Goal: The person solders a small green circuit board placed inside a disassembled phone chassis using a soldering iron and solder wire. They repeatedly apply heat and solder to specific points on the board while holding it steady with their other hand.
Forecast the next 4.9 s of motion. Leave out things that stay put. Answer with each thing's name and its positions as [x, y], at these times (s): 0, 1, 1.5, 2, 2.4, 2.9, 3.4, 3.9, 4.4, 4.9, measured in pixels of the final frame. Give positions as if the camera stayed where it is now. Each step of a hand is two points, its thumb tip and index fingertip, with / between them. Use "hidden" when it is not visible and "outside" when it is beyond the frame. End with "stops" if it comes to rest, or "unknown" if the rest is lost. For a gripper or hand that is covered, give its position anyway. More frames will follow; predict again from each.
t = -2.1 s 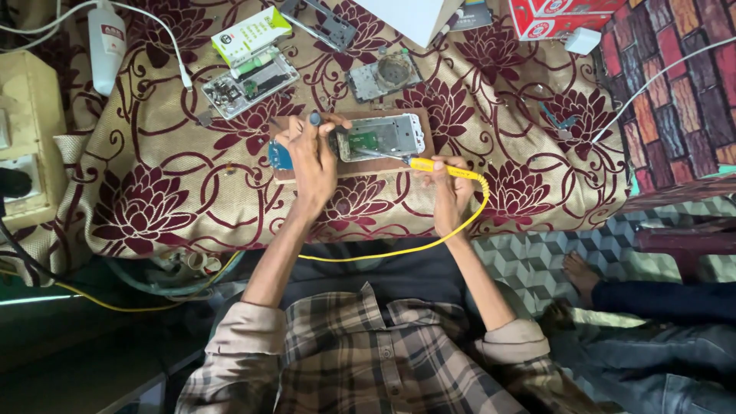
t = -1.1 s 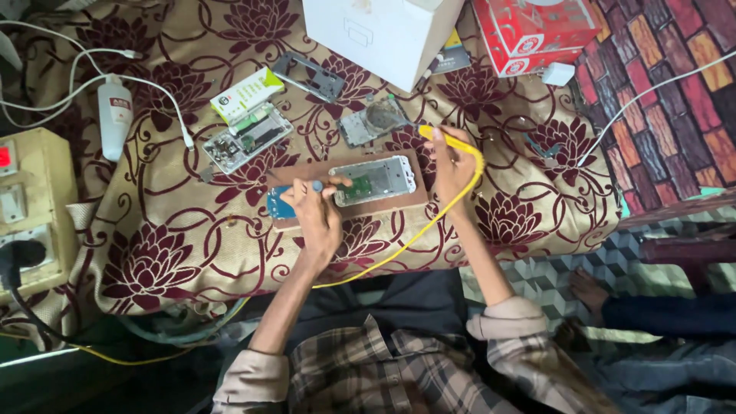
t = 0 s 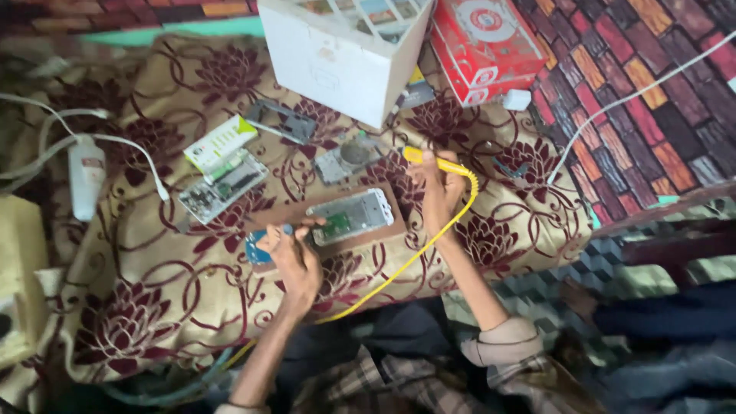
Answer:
yellow soldering iron: [413, 155] [410, 224] [411, 222] [415, 221] [417, 220] [419, 217] [425, 213] stops
small screwdriver with grey cap: [292, 230] [294, 230] [292, 233] [290, 233] [287, 233] [299, 229] [318, 202] [311, 202] [303, 201] [295, 200]
left hand: [297, 234]/[309, 226] [295, 235]/[304, 224] [293, 234]/[306, 228] [294, 232]/[304, 233] [291, 228]/[300, 226] [300, 229]/[309, 221] [318, 213]/[324, 210] [340, 213]/[334, 206] [337, 213]/[337, 211] [300, 197]/[310, 193]
right hand: [426, 157]/[421, 159] [435, 215]/[417, 218] [438, 214]/[420, 217] [443, 214]/[425, 216] [443, 213]/[427, 216] [447, 209]/[429, 211] [452, 208]/[435, 209] stops

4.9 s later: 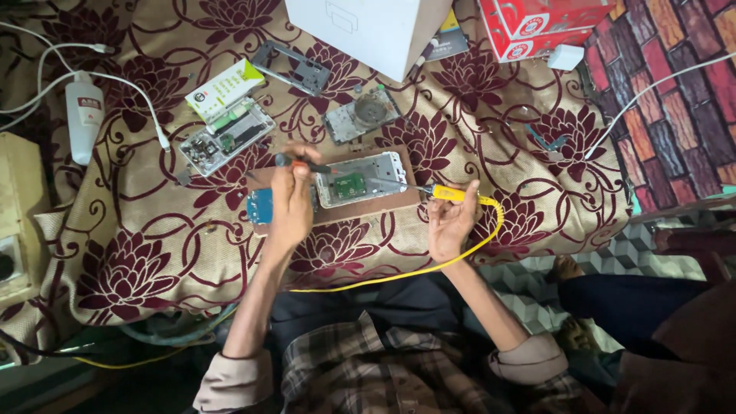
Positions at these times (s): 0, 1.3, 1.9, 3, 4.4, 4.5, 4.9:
small screwdriver with grey cap: [297, 162] [319, 178] [297, 182] [314, 166] [290, 172] [290, 172] [309, 177]
left hand: [302, 159]/[315, 156] [323, 175]/[334, 178] [305, 186]/[314, 187] [324, 165]/[338, 169] [298, 168]/[312, 172] [298, 168]/[314, 173] [317, 179]/[330, 189]

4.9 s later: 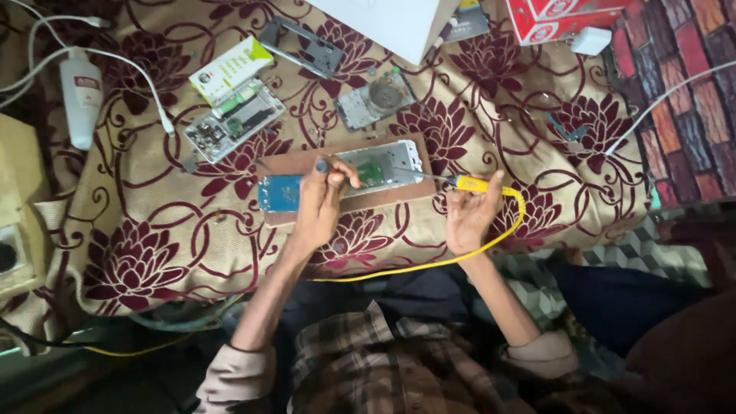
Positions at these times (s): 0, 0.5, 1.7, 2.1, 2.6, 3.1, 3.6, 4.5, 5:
yellow soldering iron: [465, 183] [463, 183] [460, 185] [457, 185] [441, 193] [442, 195] [437, 188] [396, 153] [410, 160]
small screwdriver with grey cap: [327, 168] [303, 159] [314, 162] [325, 163] stops
left hand: [336, 169]/[348, 180] [313, 159]/[330, 162] [321, 161]/[335, 164] [330, 164]/[343, 169] [333, 166]/[344, 171] [328, 174]/[342, 167] stops
right hand: [504, 180]/[475, 181] [504, 180]/[475, 184] [503, 178]/[473, 181] [501, 178]/[470, 179] [478, 186]/[452, 188] [477, 193]/[454, 191] [469, 175]/[457, 189] [383, 126]/[401, 147] [381, 152]/[405, 159]

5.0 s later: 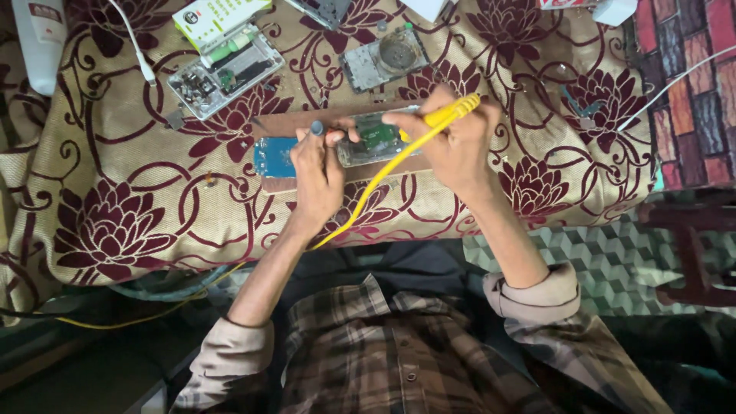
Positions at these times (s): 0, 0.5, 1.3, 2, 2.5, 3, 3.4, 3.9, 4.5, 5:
yellow soldering iron: [421, 127] [428, 133] [444, 136] [467, 150] [449, 167] stops
right hand: [392, 115]/[416, 125] [418, 135]/[422, 133] [476, 112]/[463, 139] [505, 142]/[481, 147] [485, 161]/[470, 163] stops

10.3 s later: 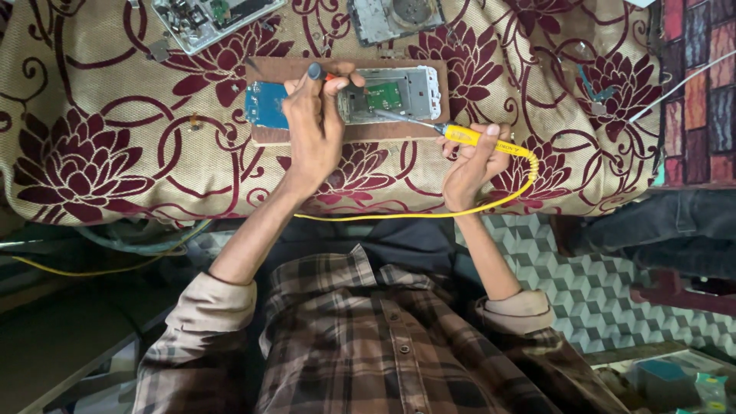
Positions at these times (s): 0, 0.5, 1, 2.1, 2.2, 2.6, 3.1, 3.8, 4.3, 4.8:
yellow soldering iron: [454, 133] [454, 132] [460, 123] [461, 19] [469, 13] outside outside [486, 11] [496, 76] [480, 84]
small screwdriver with grey cap: [322, 75] [322, 73] [293, 68] [296, 106] [288, 115] [295, 115] [289, 111] [235, 111] [177, 94] [231, 95]
left hand: [329, 83]/[348, 74] [331, 81]/[348, 72] [289, 67]/[308, 56] [300, 102]/[312, 96] [291, 107]/[304, 100] [296, 112]/[309, 109] [293, 110]/[304, 105] [235, 109]/[251, 101] [157, 95]/[182, 87] [216, 92]/[240, 92]
right hand: [495, 130]/[477, 130] [494, 126]/[477, 129] [509, 124]/[478, 111] [485, 6]/[471, 12] outside/[477, 7] outside outside [496, 25]/[497, 6] [516, 96]/[494, 87] [507, 106]/[489, 86]

